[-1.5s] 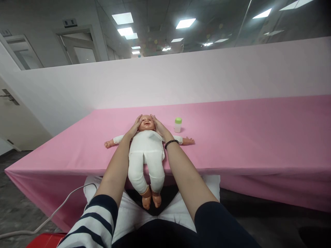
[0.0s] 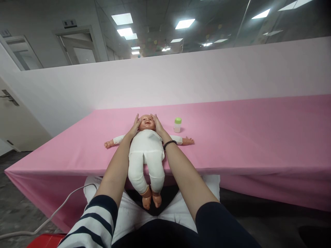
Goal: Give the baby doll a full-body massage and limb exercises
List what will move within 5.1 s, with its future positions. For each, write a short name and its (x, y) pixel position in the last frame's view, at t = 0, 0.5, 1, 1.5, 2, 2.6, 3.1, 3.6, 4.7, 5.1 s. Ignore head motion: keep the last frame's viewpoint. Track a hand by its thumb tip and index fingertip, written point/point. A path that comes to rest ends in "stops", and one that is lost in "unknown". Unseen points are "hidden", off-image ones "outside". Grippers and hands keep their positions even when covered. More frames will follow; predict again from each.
left hand: (142, 118)/(138, 114) (144, 120)/(138, 114) (147, 129)/(145, 119) (146, 144)/(146, 135) (145, 144)/(146, 135) (139, 143)/(135, 147) (143, 145)/(147, 137) (139, 143)/(135, 137) (141, 144)/(138, 136) (140, 148)/(142, 147)
right hand: (153, 114)/(149, 114) (149, 117)/(152, 114) (147, 124)/(145, 117) (147, 144)/(143, 135) (147, 143)/(145, 135) (155, 140)/(154, 142) (148, 145)/(141, 141) (153, 142)/(155, 135) (153, 142)/(153, 134) (160, 145)/(153, 145)

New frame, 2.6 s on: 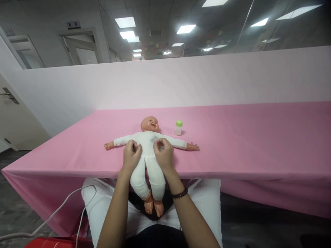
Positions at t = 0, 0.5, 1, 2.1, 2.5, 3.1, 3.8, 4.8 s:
left hand: (139, 145)/(136, 149) (144, 147)/(148, 140) (140, 145)/(136, 139) (142, 146)/(139, 138) (141, 150)/(143, 149) (144, 150)/(148, 141) (141, 150)/(143, 144) (139, 148)/(141, 143)
right hand: (157, 143)/(155, 145) (149, 147)/(142, 143) (154, 144)/(156, 137) (154, 144)/(154, 136) (161, 148)/(154, 147) (151, 148)/(144, 142) (160, 149)/(153, 151) (157, 144)/(152, 142)

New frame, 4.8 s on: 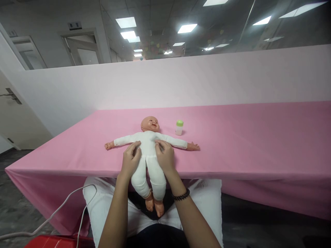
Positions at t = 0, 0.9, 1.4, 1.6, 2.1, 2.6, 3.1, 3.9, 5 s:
left hand: (140, 148)/(142, 143) (143, 149)/(141, 139) (137, 147)/(136, 147) (143, 150)/(146, 149) (144, 150)/(146, 140) (141, 147)/(137, 140) (136, 148)/(137, 148) (141, 150)/(134, 160) (145, 148)/(145, 138)
right hand: (157, 144)/(153, 141) (150, 146)/(153, 136) (159, 143)/(155, 144) (152, 146)/(148, 149) (148, 148)/(148, 138) (153, 145)/(159, 136) (164, 147)/(161, 148) (157, 153)/(154, 157) (148, 148)/(148, 138)

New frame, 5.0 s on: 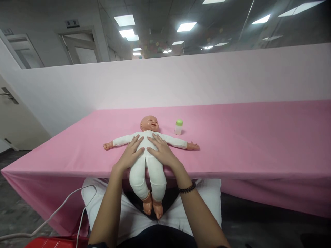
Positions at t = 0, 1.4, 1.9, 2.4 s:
left hand: (144, 148)/(144, 138) (118, 143)/(111, 140) (115, 136)/(110, 133) unknown
right hand: (147, 148)/(147, 138) (182, 143)/(189, 140) (188, 138)/(192, 137) (186, 139)/(188, 137)

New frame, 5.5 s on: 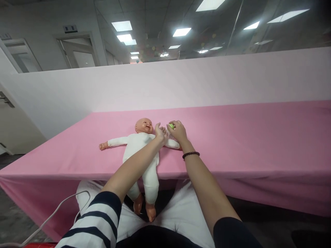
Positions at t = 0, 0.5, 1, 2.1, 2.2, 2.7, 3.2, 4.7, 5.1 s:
baby doll in white onesie: (140, 148) (140, 148) (140, 148) (140, 148) (140, 148) (139, 155) stops
left hand: (159, 123)/(163, 124) (158, 123)/(163, 122) (158, 121)/(162, 122) (145, 137)/(146, 127) (145, 138)/(146, 126) (140, 145)/(143, 136) (139, 147)/(138, 138) (134, 147)/(133, 147) (139, 151)/(142, 143)
right hand: (168, 125)/(168, 124) (169, 123)/(165, 122) (170, 123)/(166, 119) (145, 136)/(142, 119) (147, 136)/(144, 119) (139, 144)/(136, 138) (141, 145)/(145, 136) (153, 143)/(150, 147) (142, 149)/(139, 141)

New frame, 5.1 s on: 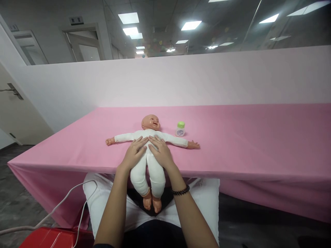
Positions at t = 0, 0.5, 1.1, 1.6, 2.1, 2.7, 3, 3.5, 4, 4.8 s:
left hand: (146, 147)/(150, 139) (140, 142)/(138, 139) (147, 147)/(151, 140) (142, 143)/(139, 142) (147, 148)/(150, 142) (139, 143)/(140, 140) (143, 145)/(145, 148) (143, 144)/(143, 136) (144, 146)/(144, 149) (140, 143)/(138, 137)
right hand: (149, 145)/(146, 138) (156, 142)/(159, 136) (150, 145)/(147, 138) (159, 143)/(158, 141) (151, 146)/(146, 145) (160, 143)/(158, 141) (155, 147)/(151, 147) (150, 147)/(152, 136) (155, 146)/(152, 149) (154, 144)/(155, 136)

